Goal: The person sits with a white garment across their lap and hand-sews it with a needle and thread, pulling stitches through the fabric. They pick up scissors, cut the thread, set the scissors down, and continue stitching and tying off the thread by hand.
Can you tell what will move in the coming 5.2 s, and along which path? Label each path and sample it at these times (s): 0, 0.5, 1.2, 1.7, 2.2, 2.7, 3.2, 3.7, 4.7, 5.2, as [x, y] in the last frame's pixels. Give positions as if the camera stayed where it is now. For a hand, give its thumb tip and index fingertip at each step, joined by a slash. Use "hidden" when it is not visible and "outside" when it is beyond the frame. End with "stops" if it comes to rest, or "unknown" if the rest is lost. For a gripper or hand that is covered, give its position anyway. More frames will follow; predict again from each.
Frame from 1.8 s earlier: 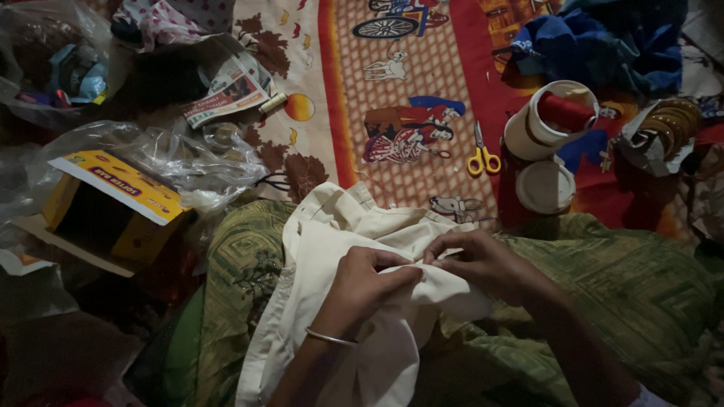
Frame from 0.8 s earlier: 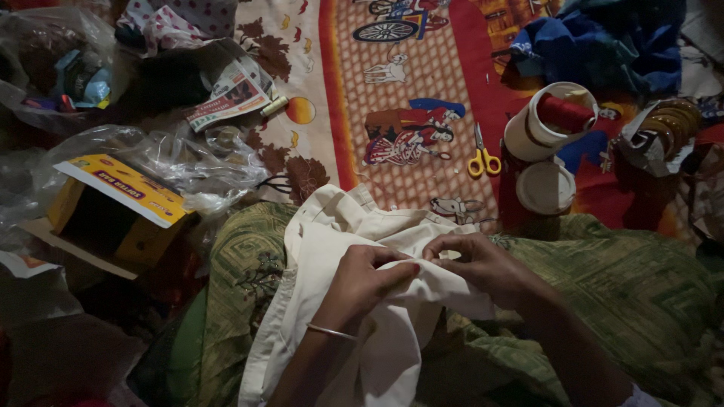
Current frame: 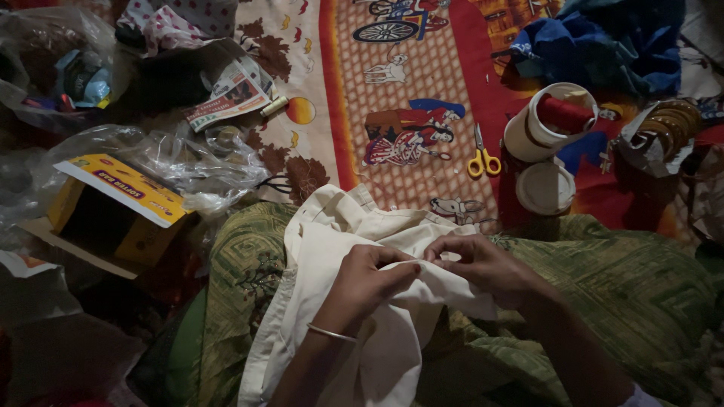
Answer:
left hand: [414, 268]/[417, 271] [419, 267]/[423, 273] [418, 263]/[424, 265] [418, 267]/[420, 271] [419, 269]/[419, 267] [421, 266]/[426, 268] [419, 268]/[425, 269] [418, 263]/[427, 260] [385, 237]/[380, 235] [377, 241]/[377, 248]
right hand: [436, 270]/[427, 267] [437, 268]/[431, 266] [437, 261]/[430, 258] [438, 261]/[433, 258] [440, 264]/[433, 261] [438, 266]/[433, 266] [442, 264]/[437, 265] [437, 260]/[435, 263] [490, 219]/[493, 212] [579, 207]/[581, 196]

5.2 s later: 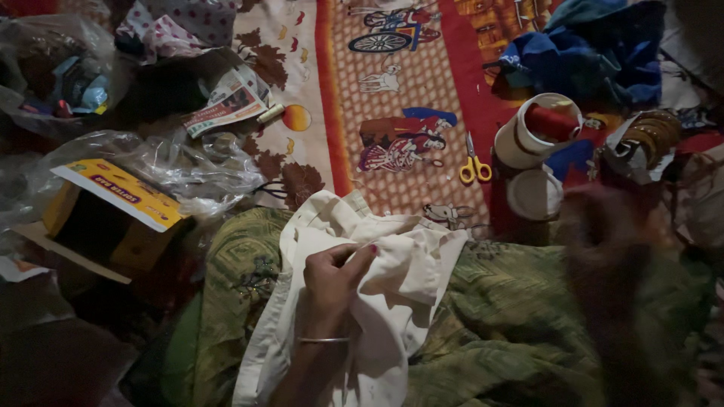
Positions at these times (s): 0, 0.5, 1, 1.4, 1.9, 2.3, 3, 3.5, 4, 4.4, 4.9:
sewing needle with white thread: hidden [394, 251] [438, 243] [475, 228] [433, 245] [403, 256] stops
left hand: [373, 244]/[374, 251] [380, 247]/[382, 249] [374, 249]/[368, 247] [371, 248]/[368, 249] [380, 251]/[378, 253] [386, 256]/[387, 257] [388, 257]/[391, 259] [387, 256]/[388, 254] [396, 258]/[388, 243] [395, 257]/[390, 241] [394, 266]/[396, 245]
right hand: [572, 212]/[574, 202] [403, 255]/[408, 246] [444, 252]/[446, 245] [481, 236]/[485, 230] [470, 227]/[477, 216] [421, 261]/[414, 242] [414, 261]/[410, 247] [416, 282]/[408, 252] [409, 263]/[409, 254] [408, 273]/[412, 243] [414, 277]/[402, 238]

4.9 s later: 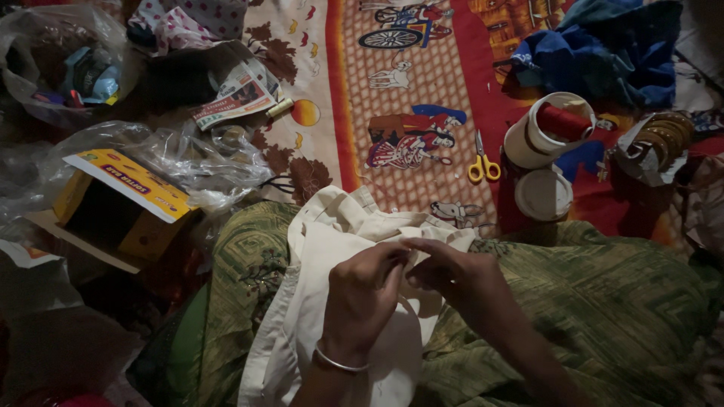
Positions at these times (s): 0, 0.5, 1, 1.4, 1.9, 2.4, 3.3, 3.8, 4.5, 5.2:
sewing needle with white thread: [408, 257] [415, 261] [411, 264] [412, 265] [417, 272] [421, 280] [396, 279] [405, 281] [421, 284] [419, 285]
left hand: [401, 265]/[404, 244] [405, 269]/[407, 254] [409, 270]/[407, 249] [409, 271]/[409, 256] [413, 283]/[420, 267] [417, 293]/[426, 264] [385, 292]/[395, 276] [406, 310]/[421, 295] [404, 287]/[411, 281] [408, 294]/[418, 279]
right hand: [421, 277]/[409, 238] [421, 284]/[421, 263] [424, 277]/[436, 267] [432, 265]/[432, 259] [435, 270]/[425, 271] [458, 227]/[439, 234] [561, 186]/[564, 171] [429, 253]/[414, 267] [431, 290]/[428, 296] [437, 255]/[439, 246]

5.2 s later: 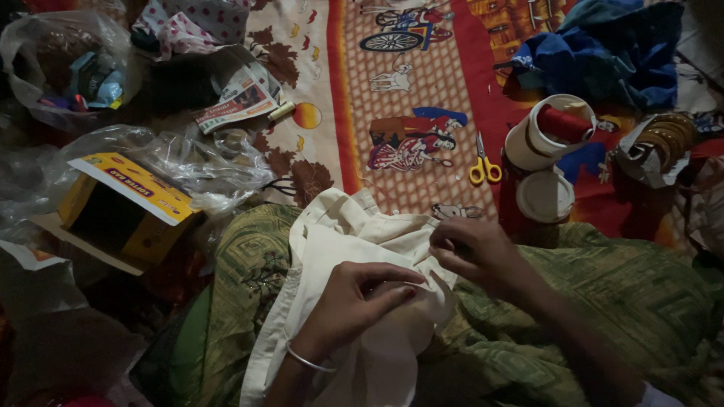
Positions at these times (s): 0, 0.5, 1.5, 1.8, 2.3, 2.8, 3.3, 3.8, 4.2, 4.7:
sewing needle with white thread: [420, 286] [423, 284] [421, 285] [421, 286] [406, 277] [400, 272] [400, 271] [406, 271] [411, 276] [412, 277]
right hand: [438, 256]/[440, 247] [421, 266]/[426, 256] [431, 251]/[413, 206] [414, 272]/[413, 270] [425, 278]/[421, 279] [427, 280]/[421, 283] [428, 281]/[413, 281] [426, 280]/[421, 281] [421, 281]/[419, 286] [424, 283]/[420, 279]

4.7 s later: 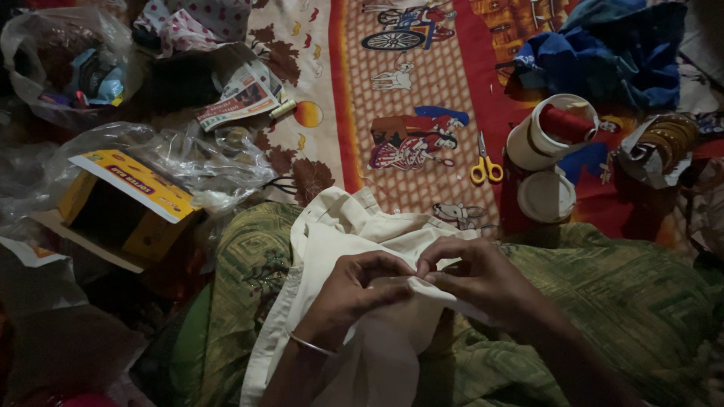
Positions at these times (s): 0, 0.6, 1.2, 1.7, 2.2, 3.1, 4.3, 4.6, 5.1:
sewing needle with white thread: [413, 276] [413, 279] [412, 281] [421, 267] [420, 262] [420, 253] [413, 257] [411, 259] [420, 256]
left hand: [406, 293]/[408, 274] [403, 297]/[405, 280] [402, 298]/[405, 286] [407, 282]/[412, 268] [414, 278]/[420, 267] [402, 270]/[398, 247] [394, 258]/[383, 235] [399, 260]/[388, 236] [400, 261]/[389, 235]
right hand: [426, 282]/[422, 278] [427, 285]/[425, 276] [429, 291]/[424, 282] [426, 275]/[421, 276] [433, 274]/[419, 273] [429, 259]/[432, 242] [498, 222]/[485, 214] [422, 265]/[420, 249] [428, 261]/[429, 253]

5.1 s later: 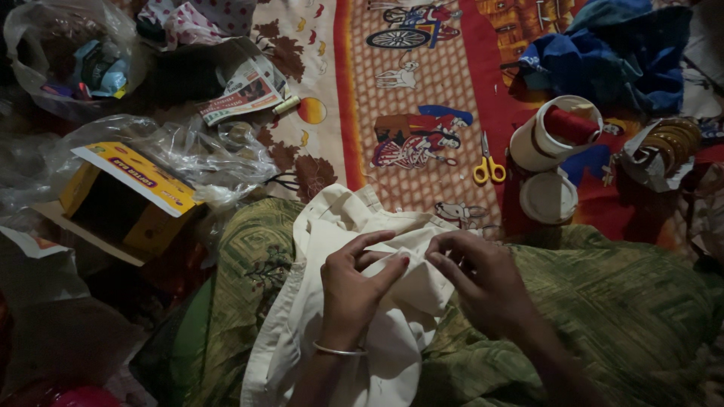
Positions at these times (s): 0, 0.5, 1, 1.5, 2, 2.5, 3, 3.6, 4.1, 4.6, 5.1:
sewing needle with white thread: [424, 254] [420, 257] [468, 229] [505, 217] [457, 240] [418, 258] [412, 259] [410, 263] [413, 264] [410, 263] [417, 272]
left hand: [404, 259]/[393, 233] [403, 262]/[392, 234] [401, 262]/[391, 234] [398, 257]/[387, 233] [392, 262]/[382, 245] [399, 269]/[391, 255] [405, 269]/[395, 255] [403, 267]/[395, 254] [406, 269]/[401, 253] [403, 267]/[401, 252] [414, 281]/[417, 269]
right hand: [432, 260]/[433, 252] [429, 263]/[429, 257] [479, 238]/[478, 237] [521, 220]/[512, 219] [518, 212]/[513, 205] [431, 265]/[433, 253] [426, 264]/[426, 253] [421, 276]/[425, 263] [421, 277]/[424, 260] [424, 279]/[425, 261] [431, 257]/[419, 249]

